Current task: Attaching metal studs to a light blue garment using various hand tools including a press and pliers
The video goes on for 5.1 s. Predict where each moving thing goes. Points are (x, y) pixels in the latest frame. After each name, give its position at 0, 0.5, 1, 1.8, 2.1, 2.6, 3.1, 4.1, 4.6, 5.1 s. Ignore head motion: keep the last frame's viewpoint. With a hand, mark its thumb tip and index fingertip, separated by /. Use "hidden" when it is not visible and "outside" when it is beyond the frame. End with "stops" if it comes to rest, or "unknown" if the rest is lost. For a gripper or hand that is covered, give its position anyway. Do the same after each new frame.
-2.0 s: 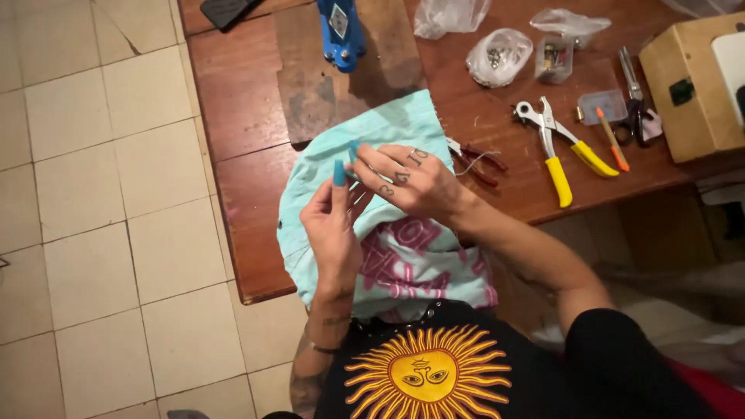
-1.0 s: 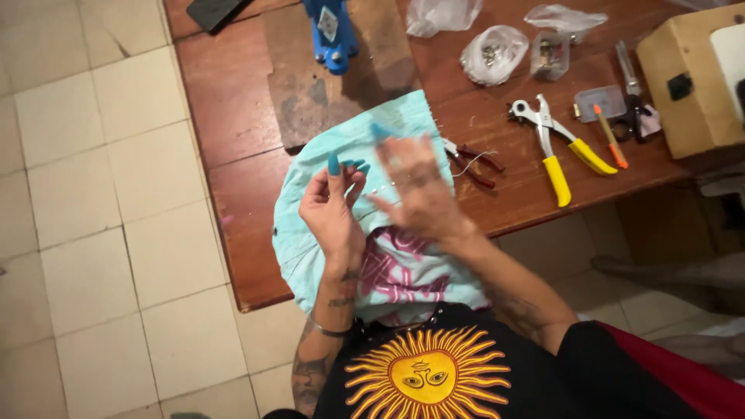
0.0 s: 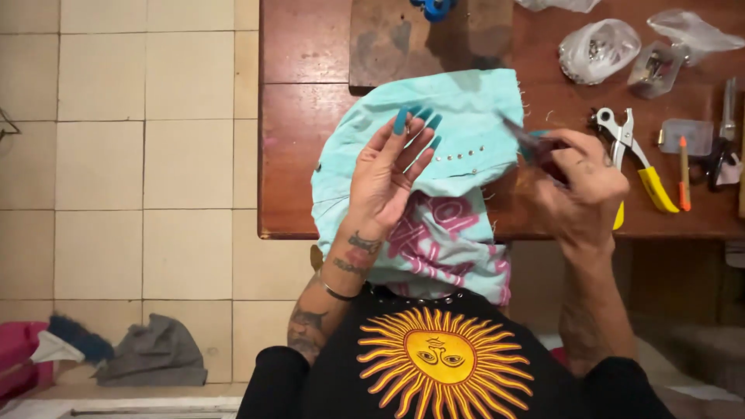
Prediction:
light blue garment with pink print: (425, 186) (425, 186) (425, 186) (425, 186) (425, 186) (421, 178) (424, 178) (407, 172) (411, 183) (407, 192)
red-handled needle-nose pliers: (536, 149) (580, 133) (498, 156) (487, 172) (491, 179) (497, 205) (480, 202) (464, 194) (470, 201) (478, 206)
small silver stud: hidden (423, 138) (439, 139) (438, 134) (441, 144) (450, 181) (436, 181) hidden hidden hidden
left hand: (404, 132)/(408, 118) (418, 133)/(424, 126) (431, 138)/(433, 129) (429, 133)/(423, 126) (437, 138)/(428, 129) (409, 230)/(411, 219) (409, 178)/(405, 183) (412, 185)/(415, 181) (412, 167)/(413, 149) (401, 160)/(404, 152)
right hand: (540, 159)/(542, 159) (577, 147)/(602, 141) (509, 168)/(534, 171) (488, 188)/(505, 185) (491, 193)/(505, 191) (504, 219)/(519, 224) (483, 218)/(500, 215) (459, 201)/(468, 207) (456, 193)/(464, 214) (486, 215)/(491, 219)

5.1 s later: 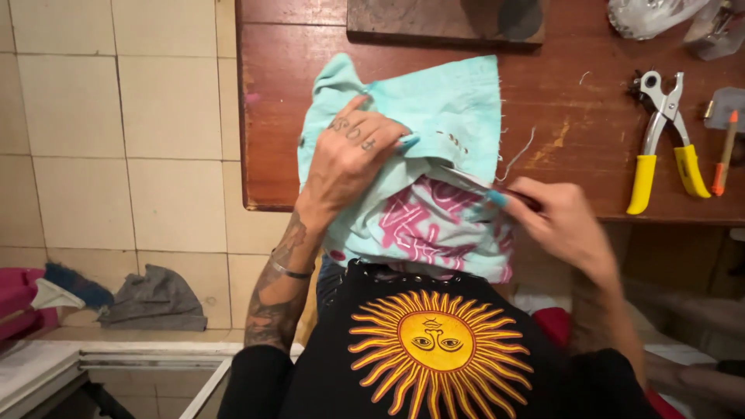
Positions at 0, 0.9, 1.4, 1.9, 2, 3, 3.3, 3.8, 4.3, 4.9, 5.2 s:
light blue garment with pink print: (410, 169) (443, 160) (444, 164) (437, 164) (438, 165) (415, 190) (414, 198) (413, 205) (413, 206) (413, 219) (415, 224)
red-handled needle-nose pliers: (489, 190) (554, 146) stops
left hand: (405, 138)/(410, 127) (428, 114)/(425, 106) (430, 121)/(426, 114) (432, 127)/(424, 121) (432, 127)/(424, 122) (439, 164)/(436, 155) (440, 175)/(423, 165) (443, 181)/(428, 172) (443, 186)/(430, 174) (444, 208)/(442, 184) (449, 215)/(441, 194)
right hand: (498, 203)/(503, 207) (735, 18)/(728, 34) outside outside outside (465, 150)/(479, 156) (462, 152)/(479, 161) (458, 158)/(481, 170) (459, 164)/(476, 176) (459, 186)/(475, 194) (458, 193)/(470, 199)

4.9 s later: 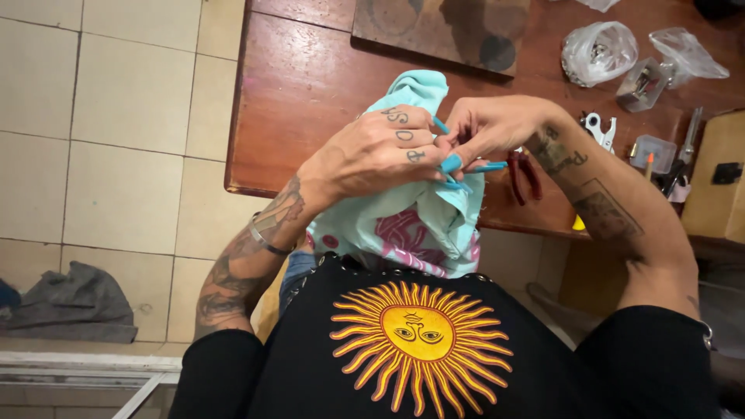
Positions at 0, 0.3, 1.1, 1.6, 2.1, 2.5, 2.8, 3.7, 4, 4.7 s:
light blue garment with pink print: (407, 196) (411, 198) (423, 140) (426, 132) (435, 99) (434, 95) (439, 89) (433, 67) stops
left hand: (448, 173)/(443, 156) (454, 177)/(444, 163) (421, 89)/outside (381, 71)/(392, 54) outside outside outside outside outside outside
right hand: (449, 170)/(461, 180) (450, 174)/(458, 182) (528, 30)/outside (558, 30)/(565, 24) outside outside outside outside outside outside

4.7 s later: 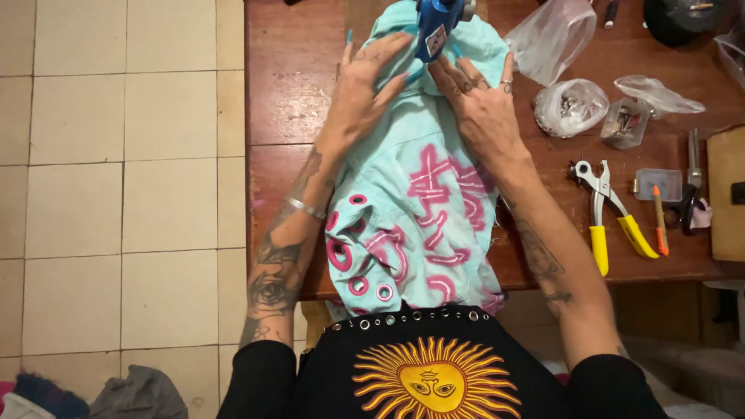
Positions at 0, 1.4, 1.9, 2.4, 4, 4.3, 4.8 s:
left hand: (409, 77)/(412, 40) (419, 73)/(419, 61) (420, 72)/(421, 63) (420, 72)/(422, 63) (392, 61)/(392, 36) (396, 61)/(372, 25) (370, 68)/(377, 72)
right hand: (448, 93)/(429, 62) (525, 32)/(521, 47) unknown

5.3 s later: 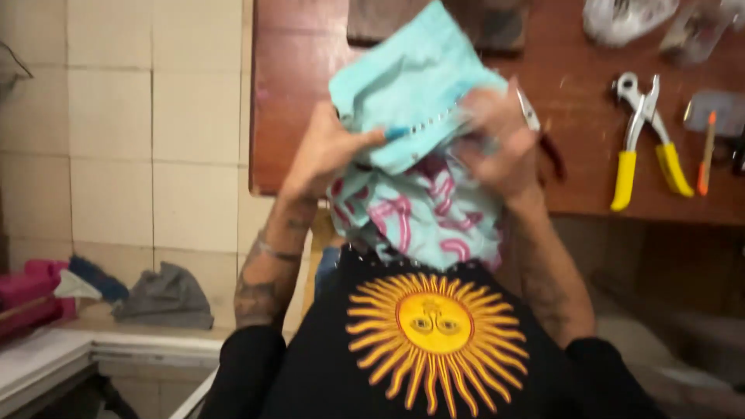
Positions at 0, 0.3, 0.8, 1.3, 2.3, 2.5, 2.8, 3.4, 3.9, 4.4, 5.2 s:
light blue garment with pink print: (417, 145) (424, 163) (456, 137) (433, 145) (433, 140) (438, 143) (430, 139) (439, 136) (432, 133) (441, 132) (441, 132)
left hand: (405, 126)/(386, 93) (386, 135)/(391, 91) (397, 158)/(404, 82) (386, 136)/(382, 102) (415, 112)/(397, 101) (414, 121)/(399, 116) (376, 99)/(364, 111) (336, 81)/(341, 86) (313, 80)/(322, 78) (365, 88)/(373, 84) (457, 110)/(464, 108)
right hand: (460, 127)/(463, 98) (487, 61)/(475, 62) (599, 7)/outside (497, 27)/(526, 7) (428, 132)/(436, 89) (434, 130)/(441, 87) (441, 128)/(454, 84) outside outside (477, 40)/(482, 40) (490, 88)/(523, 78)

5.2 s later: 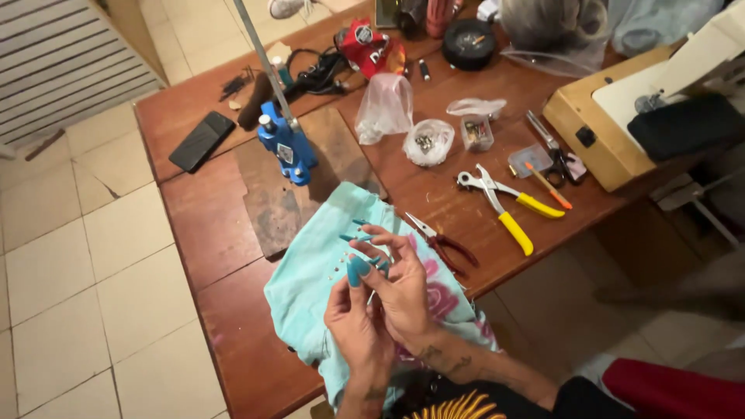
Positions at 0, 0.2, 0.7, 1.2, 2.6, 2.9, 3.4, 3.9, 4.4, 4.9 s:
red-handled needle-nose pliers: (439, 241) (439, 241) (439, 241) (439, 241) (434, 237) (440, 238) (466, 220) (416, 298) (409, 309) (424, 315)
left hand: (355, 278)/(360, 272) (355, 271)/(367, 266) (349, 271)/(357, 270) (323, 295)/(315, 290) (197, 348)/(170, 359) (228, 337)/(198, 342) (261, 325)/(236, 328) (325, 303)/(291, 296) (324, 355)/(297, 351) (323, 368)/(300, 368)
right hand: (356, 264)/(372, 246) (360, 255)/(376, 240) (351, 258)/(360, 245) (379, 269)/(381, 233) (439, 253)/(456, 230) (432, 253)/(444, 237) (452, 235)/(468, 237) (404, 334)/(414, 338) (405, 351)/(410, 340) (405, 359)/(416, 349)

